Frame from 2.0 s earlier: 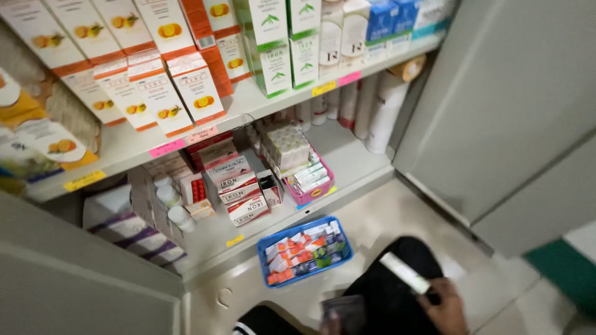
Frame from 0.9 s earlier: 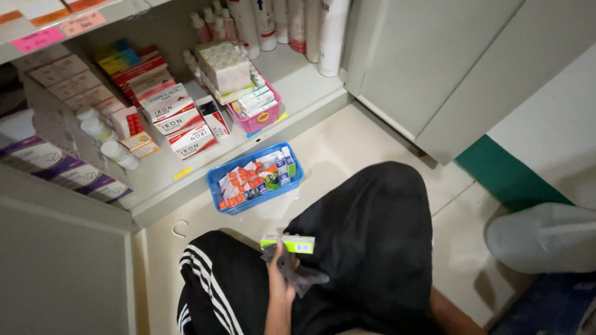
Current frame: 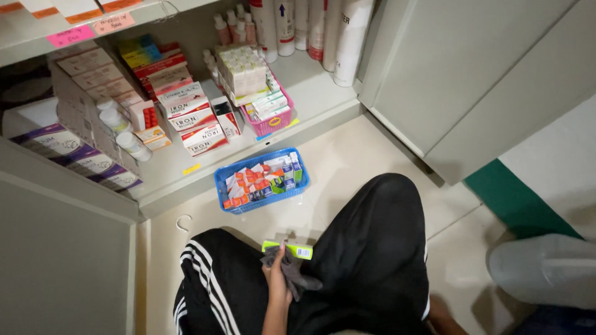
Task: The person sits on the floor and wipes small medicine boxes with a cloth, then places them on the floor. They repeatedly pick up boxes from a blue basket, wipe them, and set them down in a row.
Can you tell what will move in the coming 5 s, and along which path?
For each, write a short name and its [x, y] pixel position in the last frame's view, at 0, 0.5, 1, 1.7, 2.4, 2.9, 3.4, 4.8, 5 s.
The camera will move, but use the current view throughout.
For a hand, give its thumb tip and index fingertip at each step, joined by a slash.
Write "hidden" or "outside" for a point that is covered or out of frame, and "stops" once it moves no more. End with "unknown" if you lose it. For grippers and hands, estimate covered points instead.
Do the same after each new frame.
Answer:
dark gray cloth: [293, 272] [292, 251] [306, 257] [308, 223] [305, 207] [315, 204] [278, 153] [314, 195] [317, 193]
long white and green medicine box: [288, 248] [287, 232] [299, 232] [313, 206] [301, 184] [309, 182] [317, 170] hidden hidden
left hand: [281, 246]/[285, 244] [282, 231]/[283, 235] [292, 239]/[286, 239] [308, 204]/[309, 205] [293, 189]/[296, 191] [302, 184]/[305, 184] [304, 171]/[300, 148] unknown
right hand: [424, 316]/[424, 311] [408, 230]/[408, 229] [394, 201]/[392, 202] [431, 258]/[430, 265] [377, 190]/[376, 181] [335, 195]/[330, 181] [336, 185]/[336, 166] [340, 205]/[342, 181] [340, 205]/[344, 181]

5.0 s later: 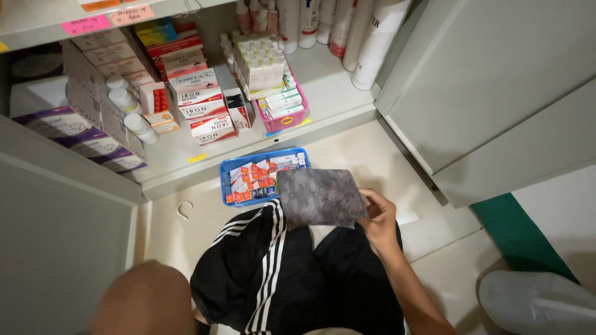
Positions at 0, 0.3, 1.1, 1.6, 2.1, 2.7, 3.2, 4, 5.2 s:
dark gray cloth: [320, 197] [324, 186] [292, 213] [269, 221] [273, 219] [274, 200] [324, 265] [302, 208] [303, 228]
long white and green medicine box: hidden hidden [314, 209] [326, 177] [318, 177] stops
long white and green medicine box: hidden hidden hidden hidden hidden [311, 207] [336, 256] [325, 220] [325, 172]
left hand: outside/[320, 309] [349, 217]/[351, 178] [295, 197]/[292, 204] [266, 216]/[264, 217] [280, 216]/[272, 214] [288, 204]/[272, 206] [333, 235]/[334, 243] [303, 214]/[287, 202] [295, 229]/[298, 225]
right hand: [343, 212]/[349, 189] [346, 206]/[351, 182] [327, 214]/[327, 199] [328, 192]/[336, 191] [296, 201]/[294, 183] [330, 218]/[332, 210] [347, 243]/[340, 229] [335, 245]/[340, 229] [334, 194]/[336, 183]

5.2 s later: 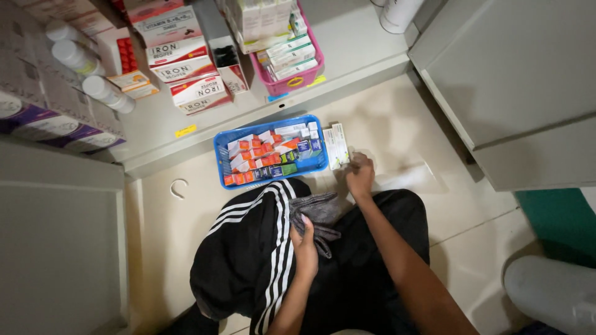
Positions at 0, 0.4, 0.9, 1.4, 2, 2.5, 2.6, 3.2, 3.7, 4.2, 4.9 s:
dark gray cloth: [316, 218] [312, 214] [314, 214] [312, 214] [310, 215] [265, 211] [263, 197] [322, 233] [324, 225] [333, 232] [284, 225]
long white and green medicine box: [341, 144] [336, 135] hidden hidden hidden hidden [352, 152] stops
long white and green medicine box: hidden hidden hidden hidden hidden [330, 163] [331, 180] [353, 280] [369, 271] [359, 234] [377, 149]
left hand: [307, 220]/[310, 212] [303, 219]/[306, 210] [303, 217]/[307, 207] [302, 218]/[304, 209] [296, 210]/[298, 204] [255, 213]/[258, 206] [277, 213]/[258, 190] [333, 232]/[323, 221] [344, 249]/[327, 219] [321, 238]/[342, 228] [258, 240]/[277, 222]
right hand: [351, 169]/[353, 155] [333, 181]/[327, 127] [324, 177]/[321, 124] [338, 171]/[318, 136] [330, 147]/[328, 126] [342, 163]/[343, 145] [347, 176]/[351, 155] [364, 259]/[365, 238] [348, 253]/[355, 239] [353, 246]/[361, 230] [373, 165]/[381, 165]

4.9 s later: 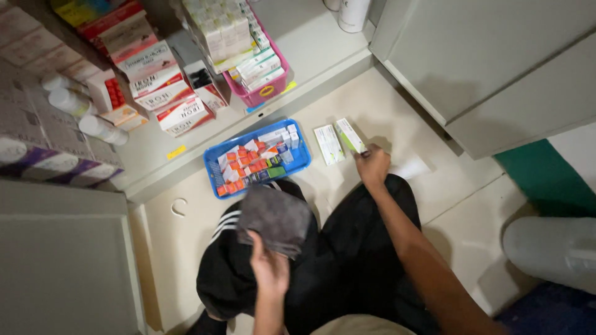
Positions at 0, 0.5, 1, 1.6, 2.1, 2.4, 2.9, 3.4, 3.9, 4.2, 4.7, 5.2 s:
dark gray cloth: [275, 219] [288, 224] [287, 223] [288, 224] [287, 221] [290, 223] [320, 156] [329, 205] [297, 198] [315, 206] [313, 207] [275, 226]
long white and green medicine box: hidden hidden hidden hidden hidden hidden hidden [326, 212] [330, 207] [341, 221] [335, 177] [353, 140]
left hand: [251, 235]/[268, 217] [267, 234]/[284, 219] [264, 234]/[285, 218] [265, 234]/[285, 218] [264, 231]/[285, 215] [275, 230]/[287, 217] [332, 185]/[334, 144] [319, 161]/[328, 173] [281, 198]/[283, 193] [330, 230]/[323, 209] [288, 218]/[296, 206] [250, 233]/[260, 225]
right hand: [356, 154]/[364, 153] [352, 162]/[353, 159] [352, 161]/[351, 142] [355, 160]/[351, 141] [309, 160]/[311, 140] [303, 158]/[286, 147] [342, 170]/[341, 160] [339, 210]/[334, 189] [343, 208]/[353, 208] [348, 216]/[347, 222] [349, 201]/[348, 194] [356, 153]/[362, 153]

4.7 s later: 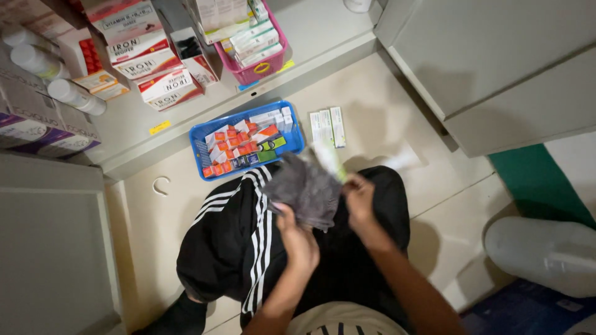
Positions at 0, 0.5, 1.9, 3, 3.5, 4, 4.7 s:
dark gray cloth: [304, 190] [263, 207] [324, 188] [308, 199] [316, 203] [265, 213] [266, 208]
long white and green medicine box: [329, 161] [349, 125] stops
long white and green medicine box: hidden hidden [275, 201] [337, 209] [333, 164] [355, 123] [353, 121]
left hand: [278, 199]/[287, 188] [237, 211]/[247, 204] [323, 218]/[330, 174] [330, 212]/[326, 191] [296, 205]/[322, 196] [250, 219]/[267, 207] [249, 215]/[268, 201]
right hand: [340, 187]/[340, 180] [350, 139]/[357, 140] [325, 195]/[323, 181] [331, 221]/[334, 202] [344, 189]/[351, 172] [354, 140]/[362, 139] [348, 139]/[360, 140]

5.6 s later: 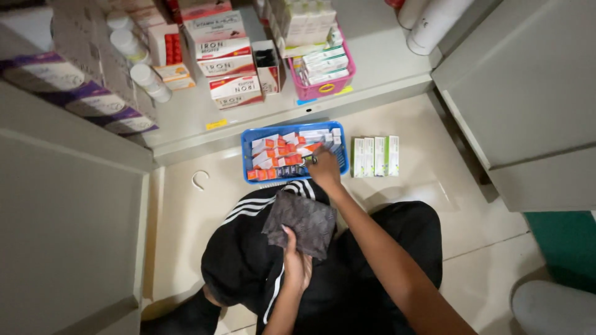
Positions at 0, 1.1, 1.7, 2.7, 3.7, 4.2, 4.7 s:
dark gray cloth: [300, 223] [302, 224] [297, 222] [335, 208] [308, 210] stops
small green and navy medicine box: [310, 159] [307, 167] [306, 162] [357, 219] [361, 183] stops
left hand: [285, 230]/[299, 217] [288, 226]/[295, 216] [286, 225]/[289, 215] [323, 194]/[336, 196] [288, 202]/[296, 197] stops
right hand: [309, 163]/[314, 158] [298, 172]/[307, 164] [304, 171]/[312, 162] [363, 223]/[364, 208] [372, 189]/[374, 184] [373, 185]/[382, 181] [374, 190]/[380, 188]

